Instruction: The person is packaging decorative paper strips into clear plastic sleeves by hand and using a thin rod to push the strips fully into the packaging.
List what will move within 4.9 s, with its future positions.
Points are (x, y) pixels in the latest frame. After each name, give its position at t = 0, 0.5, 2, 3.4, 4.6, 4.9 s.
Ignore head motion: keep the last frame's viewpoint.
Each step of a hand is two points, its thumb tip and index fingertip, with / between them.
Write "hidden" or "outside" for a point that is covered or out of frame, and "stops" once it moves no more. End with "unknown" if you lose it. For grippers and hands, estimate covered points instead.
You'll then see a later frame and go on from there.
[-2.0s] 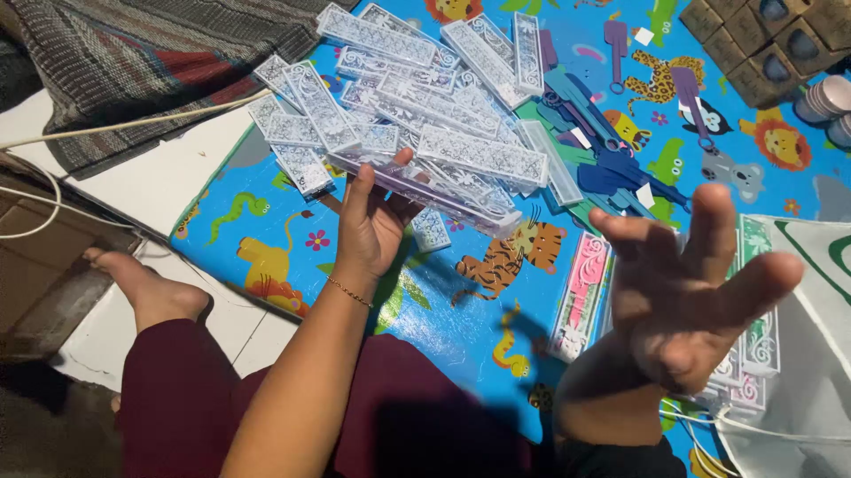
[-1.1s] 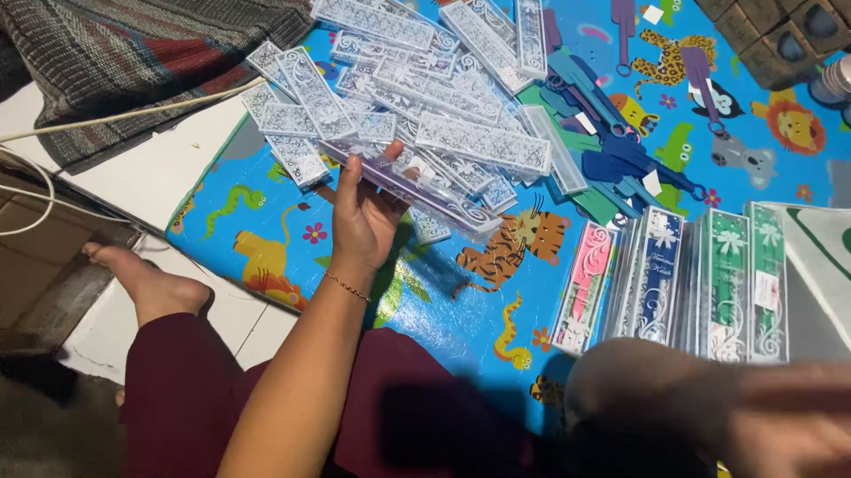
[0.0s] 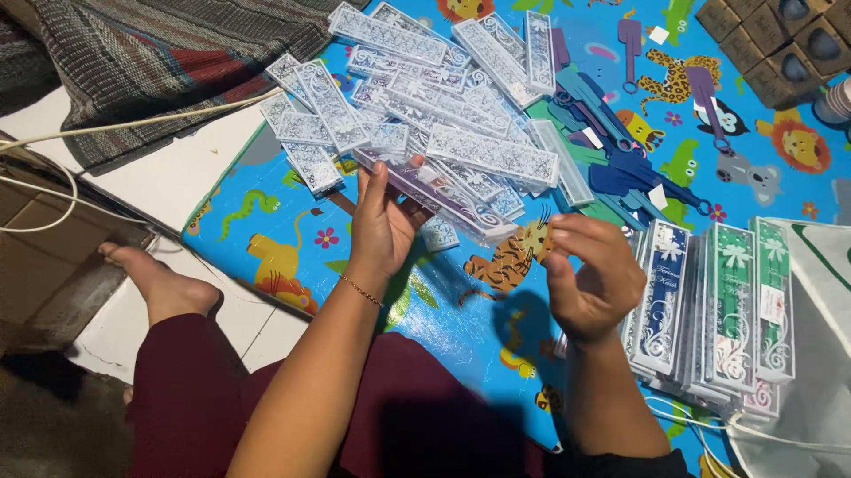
left hand: (380, 162)/(373, 143) (377, 160)/(370, 143) (364, 161)/(359, 147) (375, 166)/(368, 149) (412, 181)/(399, 145) (411, 180)/(413, 142)
right hand: (546, 253)/(554, 232) (569, 253)/(567, 243) (547, 225)/(535, 209) (493, 256)/(491, 221) (484, 252)/(471, 225) (479, 257)/(467, 239)

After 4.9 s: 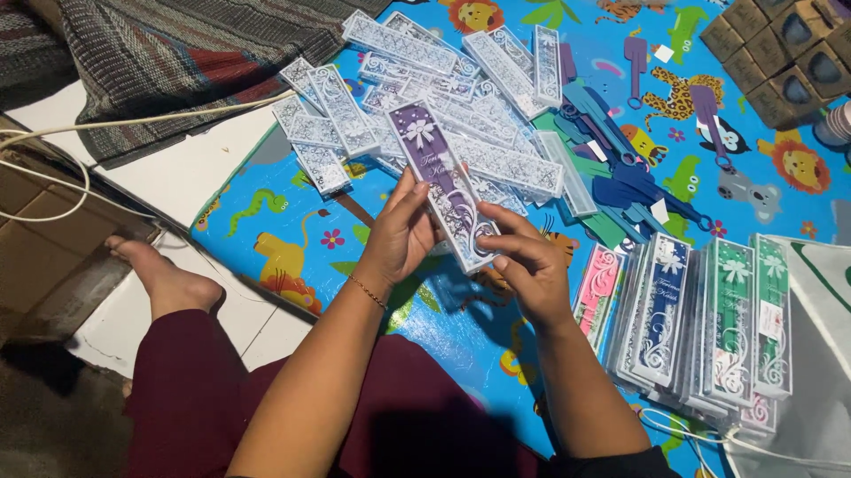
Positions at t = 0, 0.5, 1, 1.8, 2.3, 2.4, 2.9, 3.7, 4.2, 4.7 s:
left hand: (424, 183)/(427, 147) (417, 182)/(430, 150) (418, 185)/(430, 152) (430, 191)/(435, 152) (436, 200)/(433, 162) (435, 202)/(432, 171) (442, 200)/(435, 166) (441, 200)/(430, 174) (436, 196)/(428, 171) (440, 192)/(434, 164)
right hand: (488, 260)/(477, 242) (488, 263)/(475, 250) (499, 265)/(486, 250) (508, 272)/(492, 245) (510, 273)/(495, 245) (509, 273)/(495, 245) (500, 269)/(491, 245) (491, 256)/(485, 231) (494, 253)/(489, 234) (506, 250)/(487, 235)

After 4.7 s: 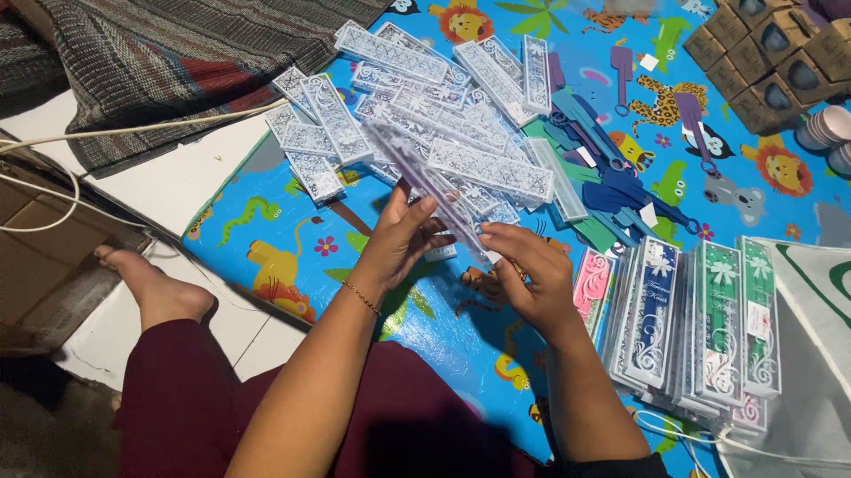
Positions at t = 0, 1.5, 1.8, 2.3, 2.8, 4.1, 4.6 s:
clear patterned box with purple insert: (429, 194) (428, 192) (430, 194) (431, 203) (439, 208) stops
left hand: (433, 197)/(426, 169) (427, 201)/(422, 170) (416, 191)/(417, 166) (375, 176)/(342, 146) (368, 174)/(361, 147) (355, 167)/(364, 153) (352, 168)/(362, 151)
right hand: (499, 253)/(480, 238) (497, 248)/(480, 237) (500, 247)/(479, 234) (513, 248)/(497, 238) stops

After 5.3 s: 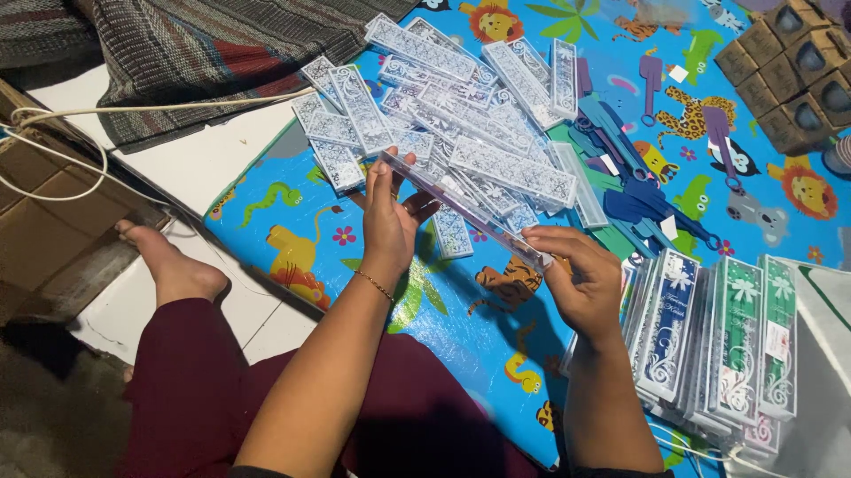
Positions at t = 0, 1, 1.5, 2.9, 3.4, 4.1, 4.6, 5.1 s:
clear patterned box with purple insert: (465, 210) (465, 211) (463, 212) (462, 212) (454, 214) stops
left hand: (383, 163)/(393, 147) (384, 163)/(394, 148) (385, 162)/(395, 149) (383, 163)/(393, 149) (420, 176)/(397, 157) (429, 175)/(422, 163) (420, 178)/(421, 171) (422, 173)/(437, 171)
right hand: (546, 256)/(529, 246) (543, 255)/(527, 243) (542, 255)/(526, 246) (541, 257)/(523, 247) (516, 264)/(500, 254) (502, 281)/(497, 262) (628, 324)/(751, 298) (637, 358)/(777, 389)

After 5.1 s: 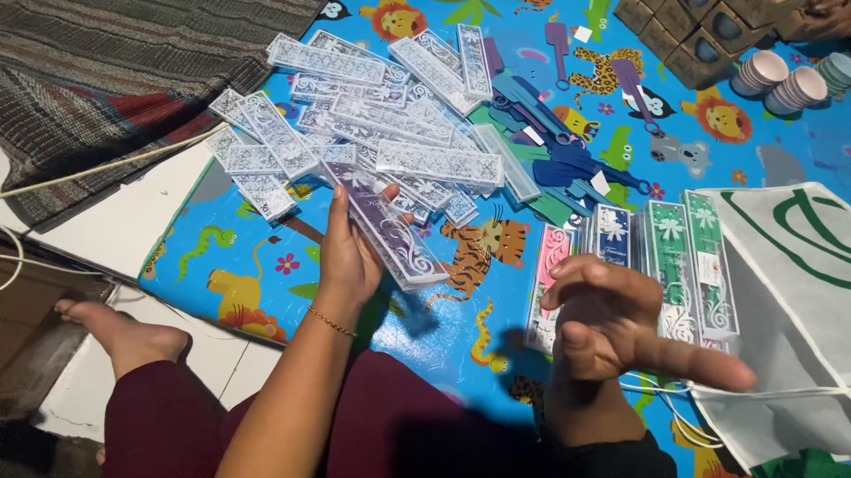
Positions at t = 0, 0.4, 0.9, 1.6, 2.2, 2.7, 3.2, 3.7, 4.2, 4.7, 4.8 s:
clear patterned box with purple insert: (383, 223) (383, 224) (375, 224) (378, 233) (422, 304) (421, 308) (426, 310) stops
left hand: (335, 187)/(354, 181) (338, 187)/(356, 184) (327, 190)/(344, 191) (325, 194)/(351, 186) (401, 238)/(442, 223) (406, 249)/(427, 224) (415, 250)/(432, 222) stops
right hand: (568, 323)/(682, 327) (545, 269)/(570, 240) (433, 300)/(441, 306) (429, 314)/(435, 319) (463, 256)/(477, 281) (448, 260)/(465, 280) (453, 263)/(456, 273) (455, 262)/(462, 279) (461, 261)/(465, 273) (458, 266)/(452, 265) (458, 265)/(448, 266)

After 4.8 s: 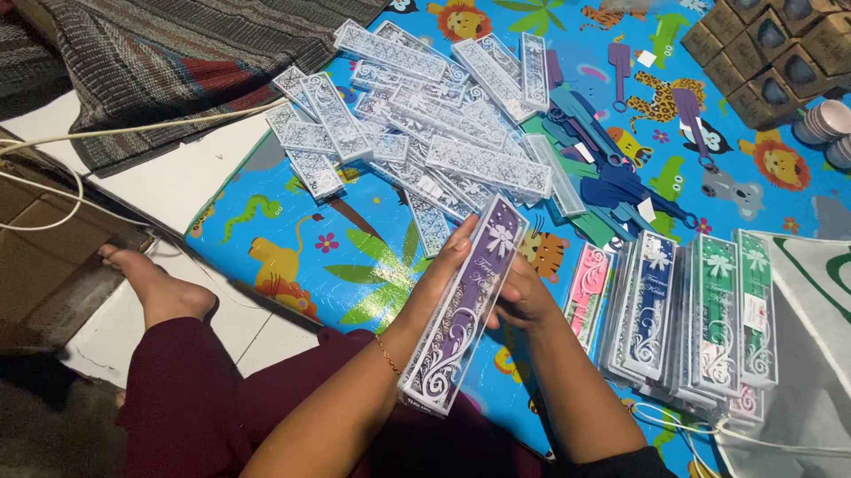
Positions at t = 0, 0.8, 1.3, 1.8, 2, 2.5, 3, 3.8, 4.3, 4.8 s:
clear patterned box with purple insert: (464, 305) (456, 306) (456, 302) (459, 301) (458, 302) (465, 301) (467, 302) (465, 306) (466, 278) (464, 259)
left hand: (465, 241)/(479, 218) (464, 244)/(483, 223) (459, 238)/(481, 214) (460, 237)/(481, 214) (460, 236)/(478, 214) (464, 240)/(483, 215) (471, 240)/(484, 212) (469, 243)/(489, 217) (437, 232)/(451, 214) (433, 223)/(439, 207)
right hand: (496, 264)/(486, 263) (487, 261)/(482, 279) (486, 260)/(479, 275) (489, 259)/(482, 273) (487, 260)/(484, 278) (493, 260)/(485, 274) (493, 258)/(487, 277) (492, 263)/(485, 270) (625, 261)/(730, 211) (539, 269)/(528, 241)

